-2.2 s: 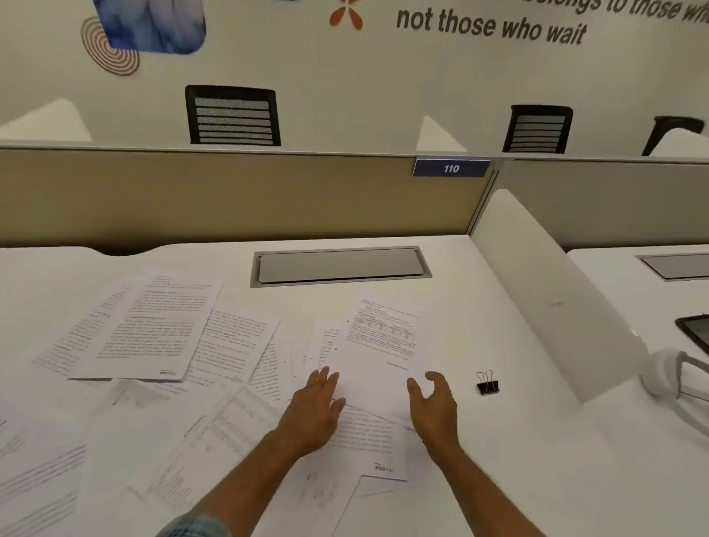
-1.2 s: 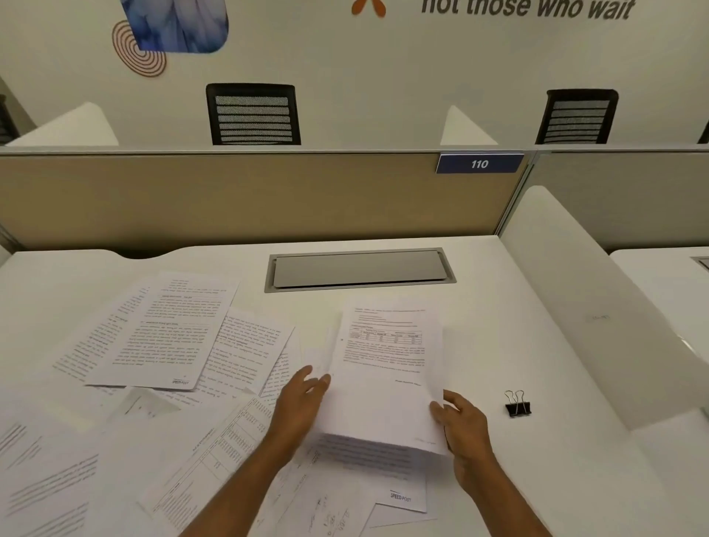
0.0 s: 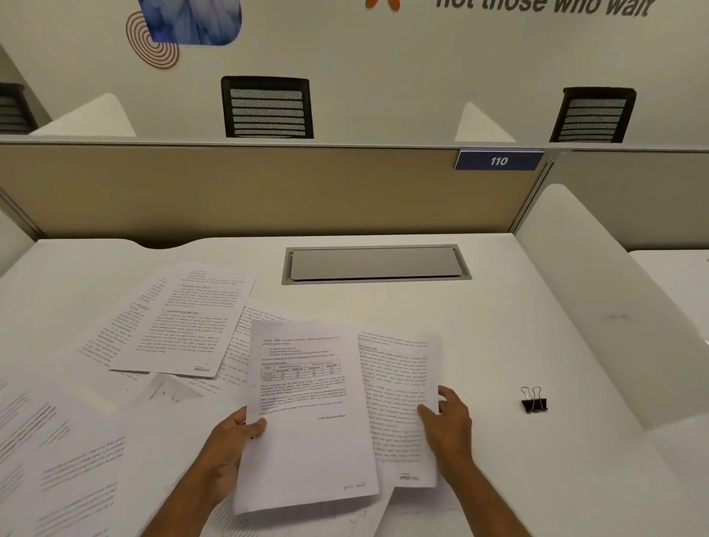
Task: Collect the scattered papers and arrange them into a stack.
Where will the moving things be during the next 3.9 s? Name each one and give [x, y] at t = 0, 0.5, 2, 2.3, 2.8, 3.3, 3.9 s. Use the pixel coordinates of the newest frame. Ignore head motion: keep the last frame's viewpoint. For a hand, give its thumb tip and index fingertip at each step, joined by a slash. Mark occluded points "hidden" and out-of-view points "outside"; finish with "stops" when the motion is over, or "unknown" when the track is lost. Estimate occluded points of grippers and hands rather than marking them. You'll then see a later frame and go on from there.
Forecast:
printed sheet with small table (top of paper stack): [307, 412] [343, 409] [249, 404] [205, 443] [247, 472] [287, 462] [279, 439]
text sheet with logo: [393, 407] [433, 400] hidden hidden hidden hidden hidden
sheet with faint handwriting: [338, 520] [338, 520] outside outside [309, 499] hidden hidden
left hand: [264, 423]/[267, 406] [300, 414]/[305, 399] [202, 440]/[202, 417] [152, 486]/[152, 459] [184, 500]/[192, 475] [242, 471]/[249, 447] [231, 452]/[234, 428]
right hand: [422, 409]/[431, 390] [461, 408]/[461, 390] [299, 504]/[340, 428] [287, 509]/[324, 431] [337, 456]/[326, 460] [342, 441]/[336, 443] [383, 454]/[426, 417]

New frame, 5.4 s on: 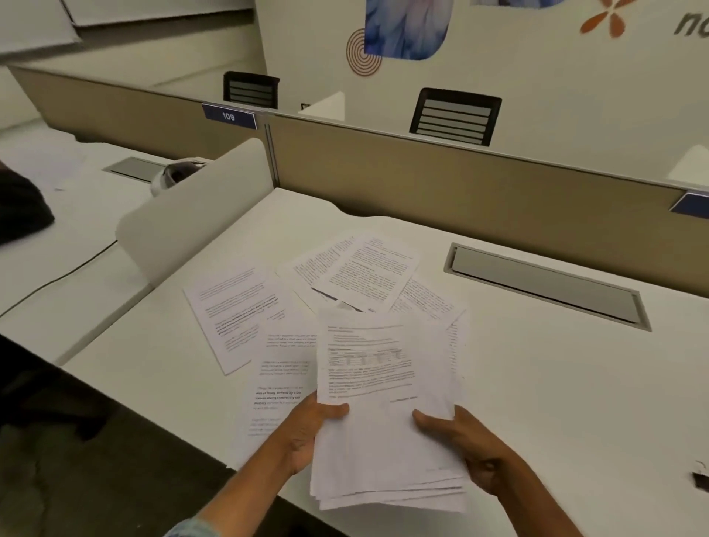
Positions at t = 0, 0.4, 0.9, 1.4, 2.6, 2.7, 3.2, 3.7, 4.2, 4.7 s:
printed sheet with small table (top of paper stack): [379, 404] [267, 355] [273, 365] [290, 384] [246, 383] [247, 384] [246, 382] [279, 380] [262, 347] [277, 357]
blank white sheet: hidden [358, 409] [361, 409] [364, 360] hidden hidden hidden hidden hidden hidden
sheet with paragraphs and bold lines: [279, 393] hidden hidden hidden [323, 375] [324, 375] [328, 387] hidden hidden hidden
left hand: [352, 412]/[354, 384] [243, 366]/[248, 347] [255, 375]/[257, 358] [263, 386]/[268, 363] [214, 392]/[218, 375] [213, 392]/[217, 376] [218, 394]/[221, 375] [249, 379]/[256, 366] [237, 359]/[240, 344] [250, 368]/[256, 354]
right hand: [411, 414]/[408, 405] [377, 414]/[421, 399] [389, 417]/[396, 407] [357, 388]/[356, 380] [317, 377]/[353, 365] [317, 378]/[353, 367] [337, 379]/[328, 375] [338, 364]/[333, 364] [376, 382]/[407, 365] [391, 364]/[387, 359]

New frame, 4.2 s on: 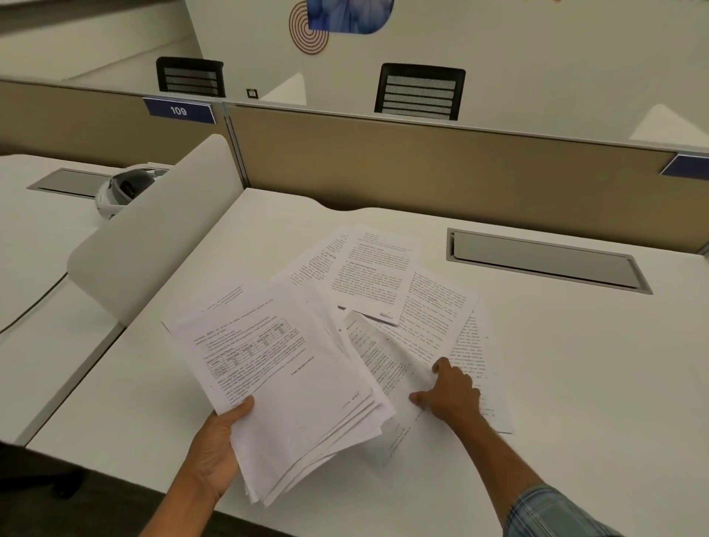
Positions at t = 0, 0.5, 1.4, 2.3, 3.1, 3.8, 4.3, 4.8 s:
printed sheet with small table (top of paper stack): [279, 382] [299, 390] [291, 389] [255, 353] [170, 335] [244, 332] [346, 343] [398, 347]
printed form sheet: [390, 382] [396, 367] hidden hidden hidden hidden hidden hidden
sheet with paragraphs and bold lines: [216, 302] [216, 302] [216, 302] [216, 302] [189, 271] [239, 246] [430, 254] hidden
left hand: [253, 402]/[252, 382] [272, 411]/[273, 391] [257, 401]/[250, 373] [215, 356]/[216, 333] [152, 350]/[165, 339] [210, 341]/[215, 320] [311, 337]/[313, 322] [366, 350]/[361, 330]
right hand: [408, 395]/[435, 370] [429, 377]/[423, 372] [363, 365]/[352, 367] [294, 342]/[298, 327] [256, 355]/[280, 325] [328, 324]/[327, 317] [422, 353]/[420, 344] [474, 338]/[453, 348]

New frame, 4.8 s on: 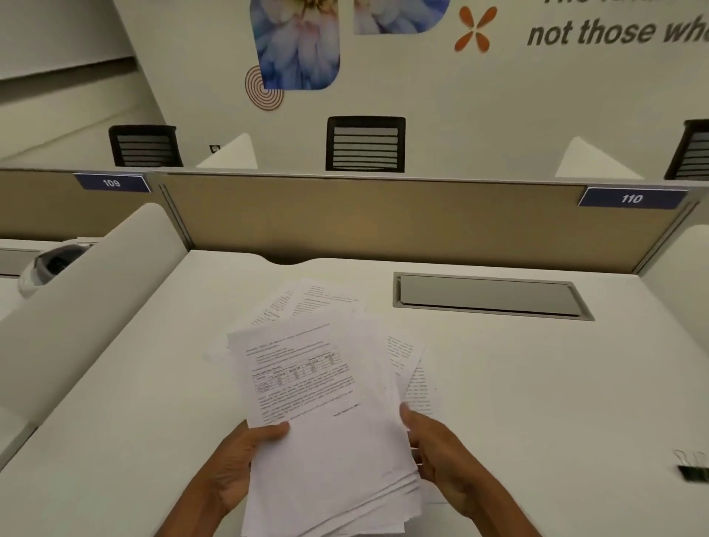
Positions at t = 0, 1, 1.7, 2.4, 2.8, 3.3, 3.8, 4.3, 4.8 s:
printed sheet with small table (top of paper stack): [327, 423] [222, 359] [222, 359] [252, 366] [261, 355] [258, 358] [255, 357] [265, 370] [282, 384]
dense text sheet with logo: [329, 301] [316, 335] [317, 328] hidden hidden hidden hidden hidden hidden
sheet with paragraphs and bold lines: hidden hidden hidden [321, 314] [321, 315] [317, 315] [323, 321] [328, 343] hidden
left hand: [290, 432]/[289, 406] [198, 365]/[200, 343] [195, 368]/[200, 354] [225, 370]/[229, 355] [234, 357]/[236, 344] [233, 362]/[235, 348] [230, 359]/[233, 344] [237, 368]/[242, 353] [257, 376]/[263, 363]
right hand: [403, 404]/[387, 415] [313, 367]/[357, 351] [338, 362]/[334, 354] [335, 363]/[331, 373] [328, 340]/[357, 329] [325, 348]/[355, 330] [345, 345]/[352, 331] [333, 376]/[334, 360] [335, 386]/[329, 377]

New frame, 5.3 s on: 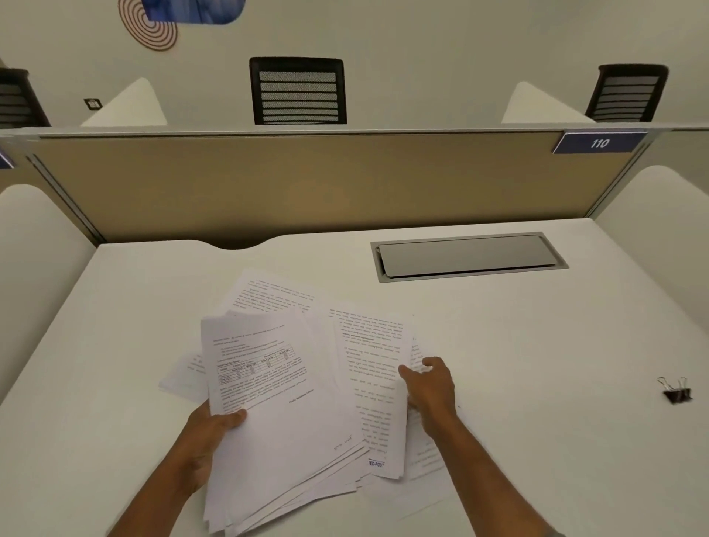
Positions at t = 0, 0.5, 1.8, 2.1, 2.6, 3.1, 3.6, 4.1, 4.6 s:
printed sheet with small table (top of paper stack): [282, 410] [281, 411] [300, 432] [281, 422] [290, 426] [283, 413] [332, 431] [333, 425] [341, 423]
sheet with long numeric table: hidden hidden [385, 358] [376, 374] [363, 361] [392, 385] hidden hidden hidden
dense text sheet: [423, 448] [423, 448] [423, 448] [423, 448] [423, 448] [423, 448] [423, 448] [455, 405] [468, 406]
left hand: [246, 415]/[243, 392] [245, 415]/[240, 394] [262, 455]/[264, 423] [247, 440]/[242, 413] [251, 439]/[241, 421] [243, 421]/[240, 393] [288, 429]/[280, 397] [295, 428]/[290, 401] [305, 425]/[300, 395]
right hand: [400, 366]/[421, 360] [388, 390]/[383, 379] [353, 413]/[344, 407] [379, 387]/[409, 369] [370, 388]/[406, 359] [414, 391]/[405, 374] [389, 407]/[379, 400] [418, 411]/[446, 385] [443, 409]/[436, 403]

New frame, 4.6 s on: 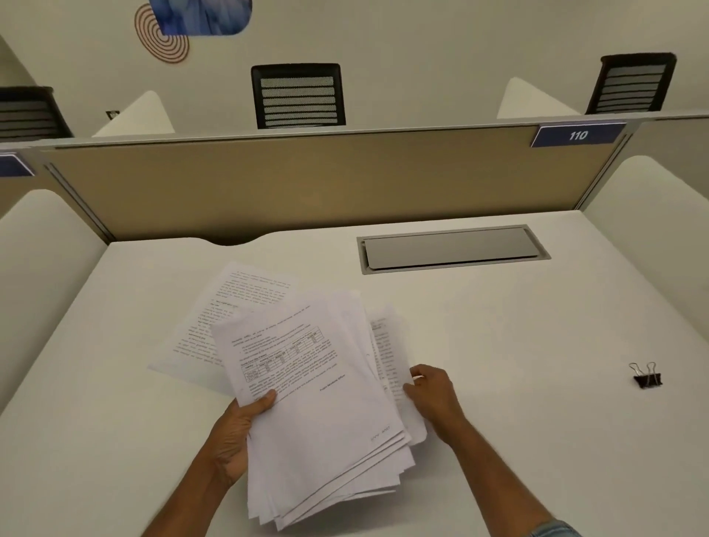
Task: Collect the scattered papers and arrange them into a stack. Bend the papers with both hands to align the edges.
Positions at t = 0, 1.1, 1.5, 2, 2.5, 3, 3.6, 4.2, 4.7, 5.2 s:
printed sheet with small table (top of paper stack): [312, 399] [326, 415] [250, 401] [175, 345] [189, 345] [190, 347] [197, 358] [141, 383] [286, 402] [361, 356]
text sheet with headings: [222, 321] [222, 321] [222, 321] [222, 321] [210, 292] [228, 295] [240, 301] [259, 355] [365, 378] hidden
left hand: [278, 398]/[276, 374] [287, 419]/[282, 393] [219, 408]/[221, 388] [137, 344]/[138, 328] [159, 338]/[162, 328] [161, 345]/[163, 333] [165, 362]/[169, 350] [119, 404]/[136, 376] [257, 417]/[248, 387] [323, 368]/[314, 340]
right hand: [410, 389]/[403, 383] [356, 398]/[351, 389] [276, 380]/[282, 369] [253, 322]/[276, 320] [247, 316]/[256, 315] [245, 321]/[262, 319] [268, 337]/[269, 330] [318, 363]/[313, 356] [360, 406]/[355, 388] [407, 376]/[403, 356]

